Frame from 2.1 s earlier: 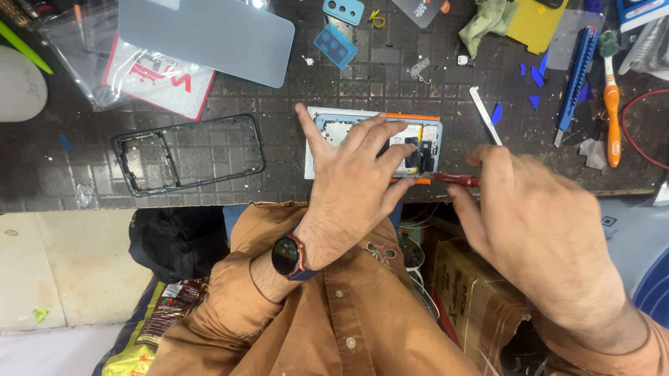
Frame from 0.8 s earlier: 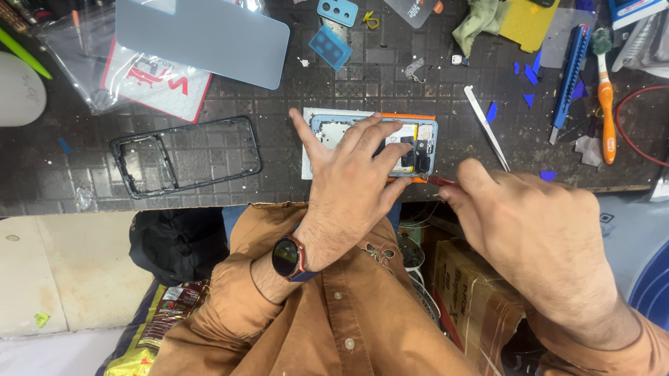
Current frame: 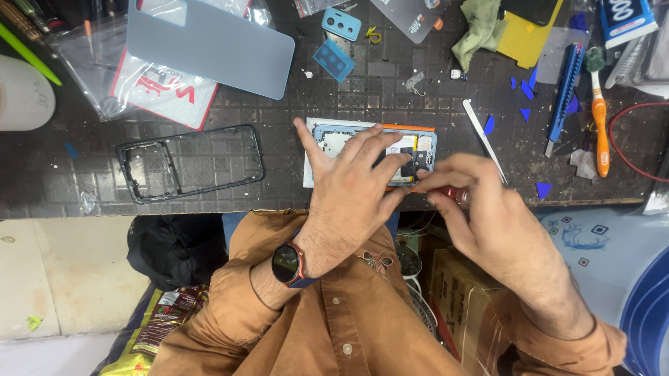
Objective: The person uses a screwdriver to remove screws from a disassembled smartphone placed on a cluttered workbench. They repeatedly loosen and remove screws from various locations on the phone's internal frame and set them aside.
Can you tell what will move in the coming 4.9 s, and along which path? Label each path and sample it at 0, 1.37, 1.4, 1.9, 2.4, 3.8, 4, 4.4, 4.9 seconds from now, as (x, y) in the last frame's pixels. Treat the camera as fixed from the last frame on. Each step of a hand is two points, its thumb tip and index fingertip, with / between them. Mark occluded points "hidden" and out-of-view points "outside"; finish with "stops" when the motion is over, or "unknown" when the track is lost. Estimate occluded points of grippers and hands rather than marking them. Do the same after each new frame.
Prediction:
red precision screwdriver: (454, 193) (436, 13) (432, 13) (347, 16) outside (454, 149) (458, 190) (460, 200) (455, 233)
light blue camera lens cover: (341, 23) (341, 23) (341, 23) (340, 29) (349, 12) (375, 5) stops
translucent blue camera film piece: (333, 60) (394, 27) (401, 15) hidden hidden (396, 16) stops
left hand: (402, 191)/(402, 160) (360, 188)/(358, 183) (360, 188)/(358, 183) (354, 182)/(350, 174) (354, 183)/(352, 177) (356, 164)/(358, 144) (386, 173)/(389, 159) (383, 183)/(392, 175) (389, 192)/(389, 189)
right hand: (435, 198)/(453, 163) (415, 28)/(429, 5) (412, 29)/(425, 3) (336, 35)/(346, 9) (344, 19)/outside (397, 144)/(405, 138) (398, 166)/(412, 161) (396, 181)/(411, 183) (401, 184)/(419, 181)

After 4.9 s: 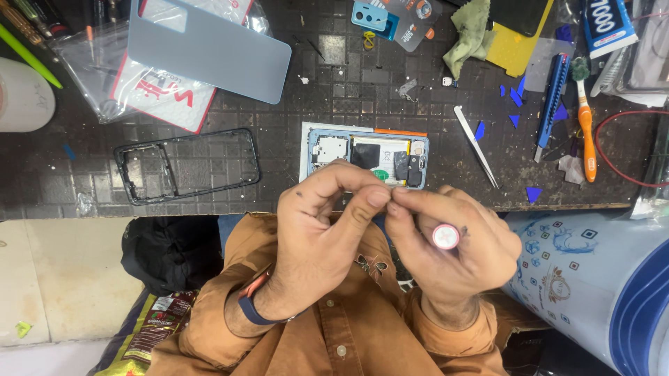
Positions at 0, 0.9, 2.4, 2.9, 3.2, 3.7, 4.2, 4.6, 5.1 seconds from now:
red precision screwdriver: (445, 236) (495, 246) (503, 237) (502, 251) (508, 246) (528, 185) (496, 161) (487, 161) (479, 145)
left hand: (382, 196)/(382, 193) (369, 192)/(381, 195) (380, 195)/(400, 203) (385, 199)/(397, 199) (387, 195)/(400, 204) (314, 186)/(322, 174) (333, 181)/(317, 157) (337, 177)/(320, 148) (338, 177)/(321, 149)
right hand: (394, 188)/(411, 185) (455, 212)/(464, 219) (449, 215)/(597, 256) (440, 217)/(593, 275) (453, 210)/(610, 261) (500, 178)/(609, 172) (459, 156)/(561, 171) (454, 155)/(548, 165) (446, 142)/(537, 148)

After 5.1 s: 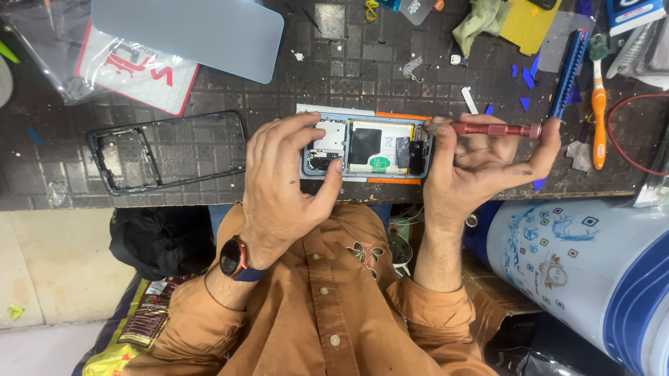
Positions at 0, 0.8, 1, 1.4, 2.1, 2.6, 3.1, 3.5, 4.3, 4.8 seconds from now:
red precision screwdriver: (485, 128) (464, 130) (453, 134) (465, 121) (468, 124) (464, 117) (460, 123) (459, 125) (450, 126) (452, 125)
left hand: (335, 162)/(316, 132) (339, 161)/(318, 130) (347, 171)/(322, 123) stops
right hand: (449, 125)/(547, 132) (433, 127)/(509, 129) (444, 129)/(486, 130) (452, 126)/(482, 106) (457, 134)/(511, 121) (460, 126)/(505, 106) (454, 131)/(484, 105) (450, 137)/(495, 116) (451, 140)/(505, 122) (452, 139)/(498, 124)

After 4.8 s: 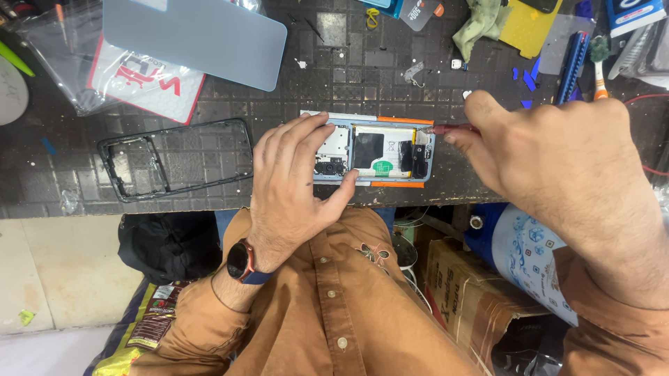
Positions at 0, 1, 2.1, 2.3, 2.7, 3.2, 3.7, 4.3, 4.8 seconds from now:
red precision screwdriver: (454, 128) (489, 53) (207, 18) (177, 71) (315, 41) outside outside outside outside
blue phone back cover: (194, 39) (194, 39) (110, 39) (95, 39) (94, 49) stops
printed clear screen protector sleeve: (418, 13) (418, 13) (418, 13) (418, 13) (418, 13) (418, 13) outside outside outside
left hand: (351, 173)/(328, 126) (353, 172)/(331, 125) (351, 172)/(326, 123) (349, 172)/(319, 132) (349, 173)/(325, 128) (316, 171)/(316, 124) (285, 184)/(286, 132) (286, 179)/(286, 139) (291, 177)/(289, 143)
right hand: (454, 142)/(500, 128) (453, 95)/(489, 23) (211, 26)/(220, 0) (195, 59)/(184, 33) (321, 60)/(329, 34) (395, 28)/outside (410, 6)/outside outside outside

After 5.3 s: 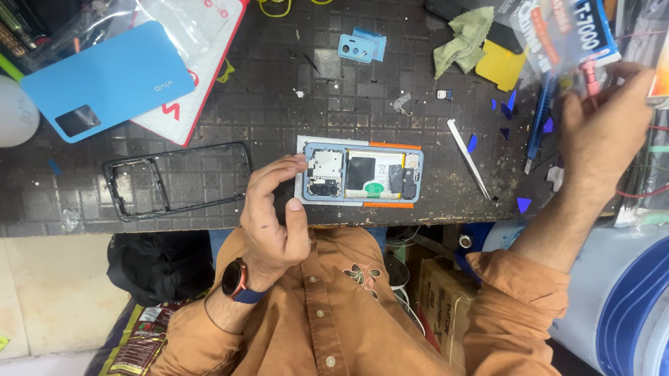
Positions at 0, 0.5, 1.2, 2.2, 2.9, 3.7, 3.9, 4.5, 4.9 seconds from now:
red precision screwdriver: (592, 81) (491, 149) (481, 94) (461, 96) (464, 92) (478, 81) (414, 35) (412, 16) outside
light blue camera lens cover: (355, 48) (355, 48) (355, 48) (355, 48) (355, 48) (355, 48) (355, 48) (390, 28) outside
metal tweezers: (468, 159) (472, 142) hidden hidden hidden (524, 128) stops
small SIM card tray: (443, 94) (443, 94) (443, 94) (440, 96) hidden hidden hidden hidden (460, 85)
left hand: (294, 196)/(288, 170) (291, 196)/(285, 169) (294, 196)/(286, 170) (303, 191)/(299, 169) (299, 183)/(294, 164) (319, 193)/(312, 175) (309, 193)/(302, 179) (295, 196)/(287, 185) (298, 191)/(291, 185)
right hand: (574, 96)/(602, 85) (470, 154)/(487, 149) (460, 109)/(474, 89) (446, 103)/(450, 84) (449, 102)/(456, 91) (460, 81)/(470, 69) (396, 57)/(409, 22) (389, 38)/(402, 15) (424, 4)/(446, 9)

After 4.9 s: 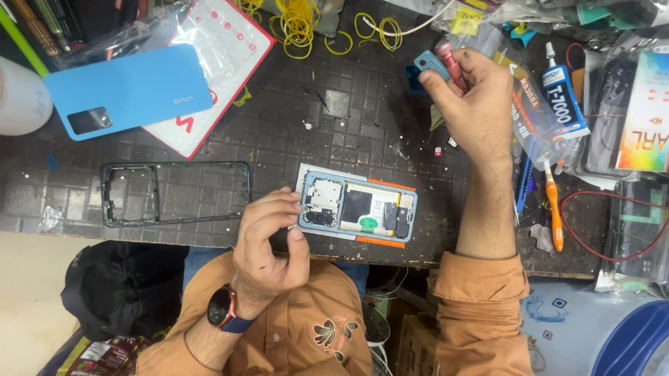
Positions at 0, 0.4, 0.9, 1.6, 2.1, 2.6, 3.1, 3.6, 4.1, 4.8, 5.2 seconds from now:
red precision screwdriver: (452, 65) (448, 41) (351, 220) (332, 241) (335, 235) (346, 254) (430, 79) (368, 97) (381, 233) (372, 333) (360, 304)
light blue camera lens cover: (431, 66) (413, 82) stops
left hand: (295, 222)/(289, 214) (297, 224)/(289, 217) (327, 234)/(315, 218) (344, 260)/(331, 245) (347, 256)/(335, 235) (348, 287)/(332, 249) (324, 282)/(320, 258) (328, 280)/(321, 265) (302, 269)/(310, 249) (329, 302)/(338, 305) (321, 293)/(332, 296)
right hand: (425, 74)/(443, 81) (455, 57)/(442, 51) (400, 98)/(385, 95) (353, 275)/(354, 271) (349, 265)/(359, 261) (360, 277)/(366, 262) (425, 103)/(424, 98) (359, 107)/(369, 96) (372, 232)/(370, 224) (327, 312)/(341, 299) (348, 313)/(349, 291)

